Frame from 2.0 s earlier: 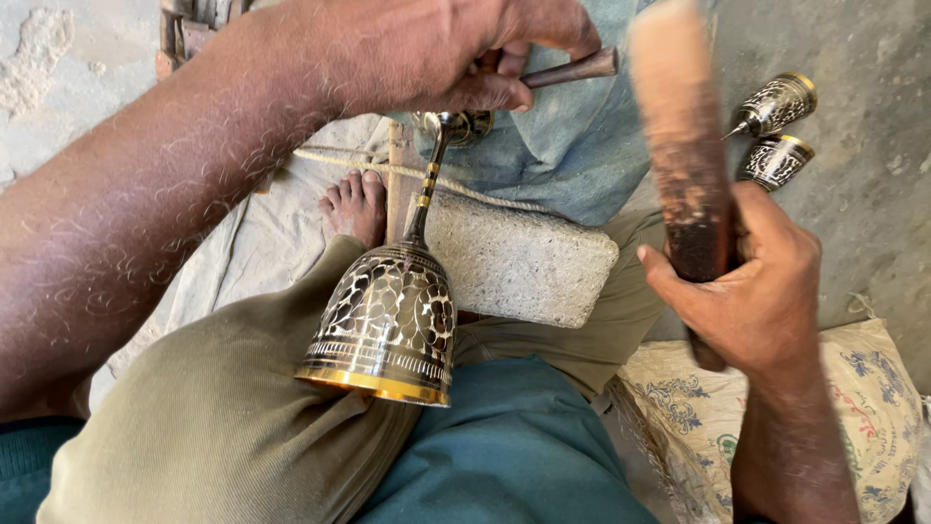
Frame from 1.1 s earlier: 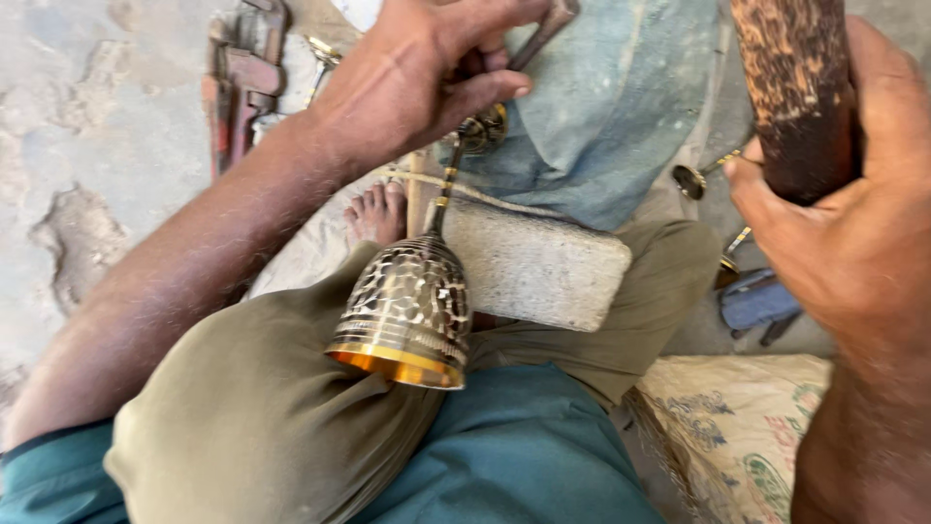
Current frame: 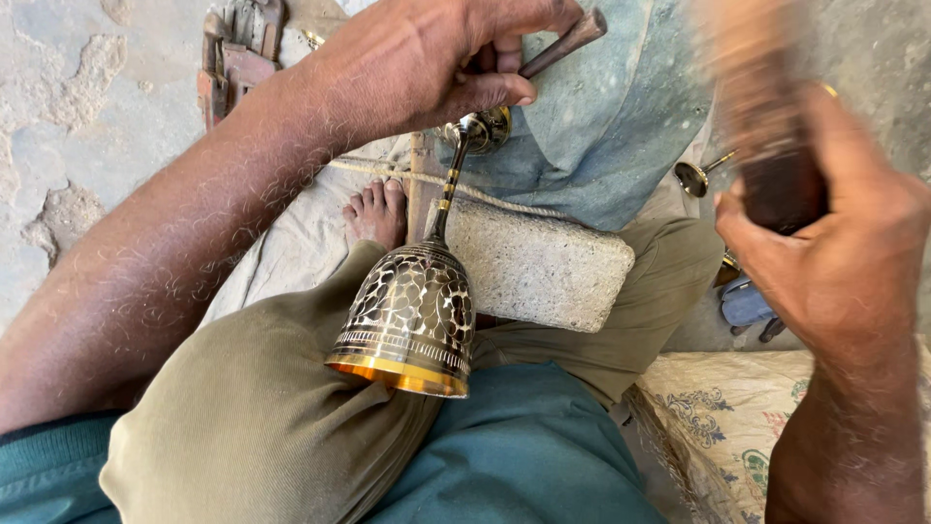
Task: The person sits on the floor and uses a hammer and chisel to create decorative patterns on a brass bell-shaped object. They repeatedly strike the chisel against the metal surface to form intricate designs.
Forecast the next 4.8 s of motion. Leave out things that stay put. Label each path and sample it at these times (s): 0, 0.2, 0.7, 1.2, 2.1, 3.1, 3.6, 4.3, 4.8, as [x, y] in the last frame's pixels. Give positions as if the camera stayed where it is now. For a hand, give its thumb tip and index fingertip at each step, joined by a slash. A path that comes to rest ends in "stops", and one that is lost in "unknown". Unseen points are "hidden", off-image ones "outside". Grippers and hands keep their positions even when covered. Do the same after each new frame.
wooden mallet stick: [764, 109] [781, 118] [729, 123] [796, 209] [819, 69] [748, 99] [834, 90] [816, 38] [719, 39]
metal chisel: [547, 58] [547, 61] [542, 70] [496, 25] [512, 38] [523, 51] [527, 52] [487, 26] [496, 26]
left hand: [523, 99]/[567, 22] [521, 100]/[568, 24] [520, 107]/[572, 30] [503, 69]/[470, 42] [507, 82]/[476, 61] [509, 96]/[486, 69] [506, 96]/[493, 62] [491, 72]/[470, 33] [493, 79]/outside
right hand: [720, 178]/[780, 94] [718, 181]/[770, 110] [721, 181]/[760, 117] [623, 225]/[689, 165] [780, 124]/[802, 63] [752, 149]/[792, 104] [764, 149]/[803, 95] [808, 117]/[834, 40] [769, 96]/[784, 25]

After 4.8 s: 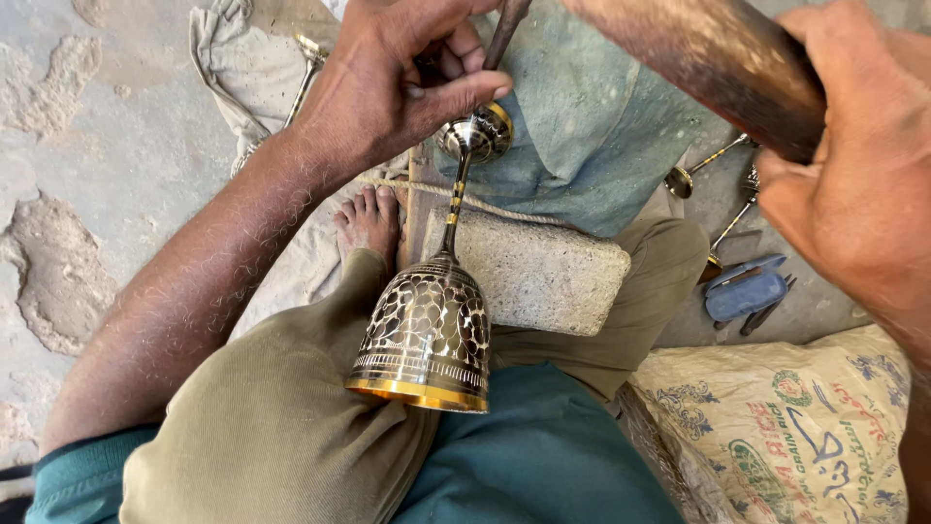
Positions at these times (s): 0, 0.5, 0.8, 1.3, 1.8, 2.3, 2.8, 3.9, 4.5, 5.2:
wooden mallet stick: [720, 65] [798, 80] [736, 89] [788, 85] [820, 61] [758, 43] [810, 49] [869, 62] [866, 29] [782, 8]
metal chisel: [500, 39] [502, 47] [514, 42] [513, 52] [490, 42] [479, 45] [477, 51] [495, 48] [451, 40] [454, 37]
left hand: [496, 90]/[504, 4] [499, 96]/[514, 3] [503, 103]/[519, 16] [500, 101]/[514, 35] [492, 89]/[482, 28] [486, 90]/[479, 12] [484, 97]/[464, 63] [492, 98]/[464, 78] [471, 74]/[446, 35] [471, 78]/[448, 2]
right hand: [764, 121]/[784, 58] [767, 129]/[795, 63] [769, 152]/[788, 81] [780, 145]/[815, 60] [781, 136]/[791, 59] [795, 110]/[780, 36] [807, 116]/[772, 44] [818, 128]/[838, 90] [788, 94]/[806, 47] [791, 101]/[808, 54]

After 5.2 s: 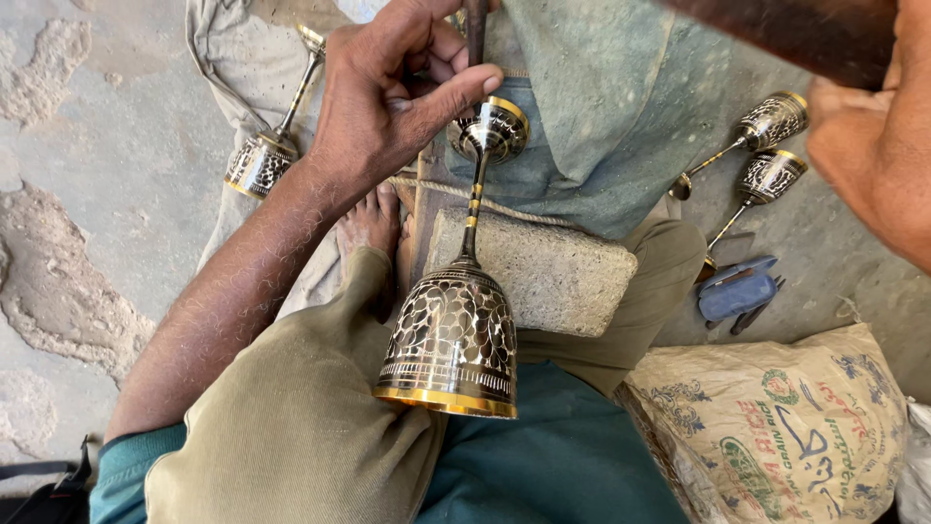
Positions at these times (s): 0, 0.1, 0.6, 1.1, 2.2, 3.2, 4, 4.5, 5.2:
wooden mallet stick: [800, 32] [821, 43] [772, 44] [838, 60] [801, 324] [642, 246] [685, 229] [679, 203] [696, 177]
metal chisel: [476, 36] [481, 37] [486, 42] [490, 48] [595, 98] [601, 138] [599, 108] [579, 113] [571, 95]
left hand: [489, 79]/[474, 1] [488, 84]/[475, 3] [495, 84]/[493, 5] [495, 91]/[501, 8] [563, 133]/[572, 85] [585, 153]/[636, 119] [569, 143]/[616, 85] [557, 144]/[603, 88] [547, 131]/[595, 65]
right hand: [800, 122]/[824, 78] [788, 124]/[811, 81] [781, 118]/[800, 76] [792, 134]/[812, 93] [656, 271]/[746, 263] [606, 321]/[642, 289] [652, 294]/[693, 262] [668, 290]/[706, 262] [711, 273]/[750, 237]

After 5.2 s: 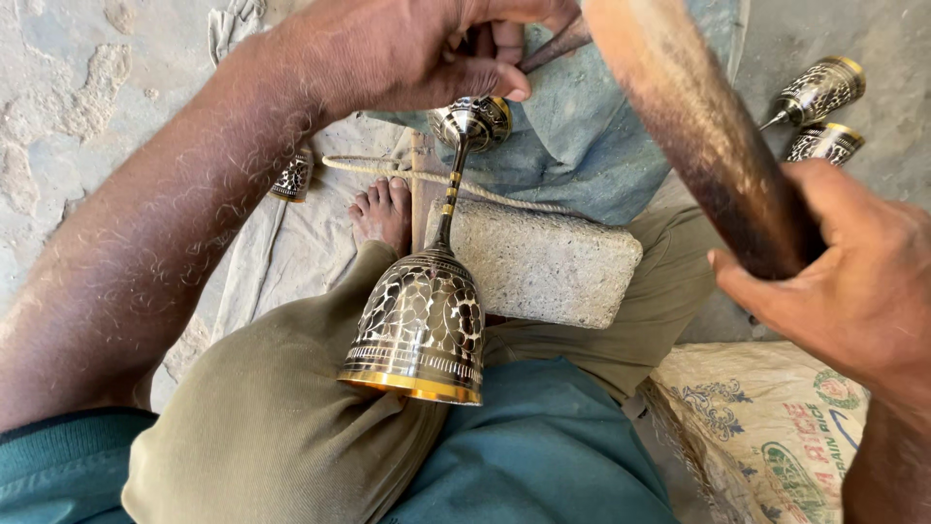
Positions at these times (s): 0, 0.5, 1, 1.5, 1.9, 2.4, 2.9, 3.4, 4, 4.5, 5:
wooden mallet stick: [706, 138] [772, 107] [854, 86] [826, 59] [812, 36] [926, 11] [770, 53] [545, 183] [572, 210] [814, 170] [880, 93]
metal chisel: [544, 54] [531, 23] [526, 23] [516, 18] [500, 18] [493, 11] [390, 36] [346, 208] [380, 116] [507, 5] [491, 14]
engraved brass goblet: [426, 288] [426, 288] [426, 288] [426, 288] [426, 288] [426, 288] [426, 288] [419, 268] [456, 275] [436, 286] [436, 286]
left hand: [522, 96]/[567, 17] [517, 74]/[493, 50] [516, 76]/[489, 52] [508, 74]/[487, 42] [496, 68]/[472, 44] [489, 69]/[465, 44] [423, 86]/[405, 69] [361, 302]/[429, 183] [402, 151]/[424, 120] [510, 58]/[488, 20] [500, 67]/[476, 26]
right hand: [729, 248]/[774, 203] [739, 205]/[776, 146] [769, 175]/[806, 133] [816, 160]/[845, 124] [833, 131]/[838, 88] [869, 107]/[868, 42] [740, 171]/[771, 136] [505, 290]/[510, 205] [508, 347]/[517, 253] [665, 280]/[719, 205] [887, 126]/[881, 104]

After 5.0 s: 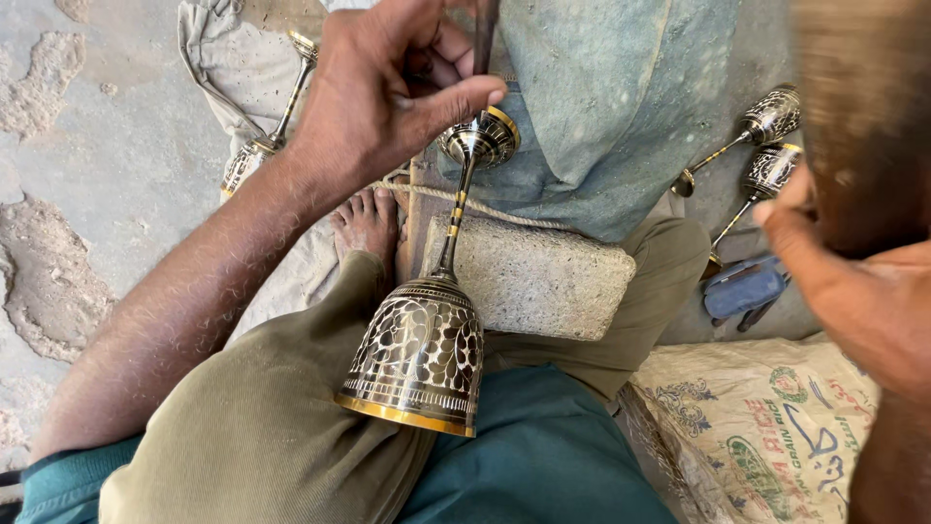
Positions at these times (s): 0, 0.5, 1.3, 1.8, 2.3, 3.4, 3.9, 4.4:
wooden mallet stick: [866, 131] [837, 87] [743, 89] [771, 100] [836, 112] [807, 335] [724, 279] [659, 258]
metal chisel: [483, 41] [502, 43] [505, 53] [509, 58] [517, 56] [541, 67] [584, 123] [610, 157]
left hand: [491, 94]/[467, 52] [493, 106]/[497, 12] [491, 108]/[501, 32] [489, 118]/[508, 32] [495, 115]/[480, 74] [519, 119]/[502, 93] [550, 165]/[579, 116] [582, 187]/[634, 141]
right hand: [871, 166]/[865, 140] [781, 165]/[793, 124] [777, 171]/[793, 128] [780, 173]/[795, 134] [776, 169]/[790, 125] [701, 284]/[786, 274] [631, 361]/[674, 298] [620, 329]/[664, 309]

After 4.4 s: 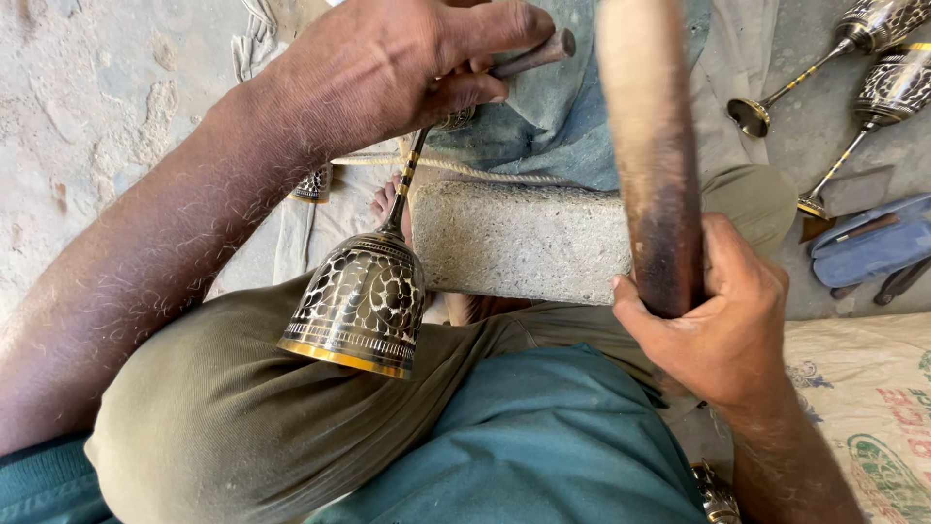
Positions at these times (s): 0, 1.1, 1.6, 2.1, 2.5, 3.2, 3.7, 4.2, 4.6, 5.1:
wooden mallet stick: [658, 182] [633, 190] [684, 168] [763, 162] [726, 143] [648, 162] [724, 150] [702, 131] [673, 128] [721, 123]
metal chisel: [524, 60] [523, 68] [516, 68] [504, 18] [503, 28] [504, 36] [512, 37] [478, 12] [487, 20] [498, 21]
left hand: [505, 102]/[544, 34] [503, 106]/[548, 38] [501, 105]/[551, 34] [489, 80]/[512, 10] [476, 81]/outside [483, 86]/[525, 7] [489, 78]/[538, 7] [472, 63]/[446, 29] [468, 69]/outside [477, 70]/[465, 34]
right hand: [623, 275]/[674, 244] [601, 277]/[632, 243] [614, 260]/[649, 215] [639, 253]/[682, 214] [648, 242]/[691, 189] [628, 256]/[660, 214] [646, 229]/[685, 182] [684, 244]/[727, 204] [674, 224]/[719, 194] [650, 211]/[698, 149]

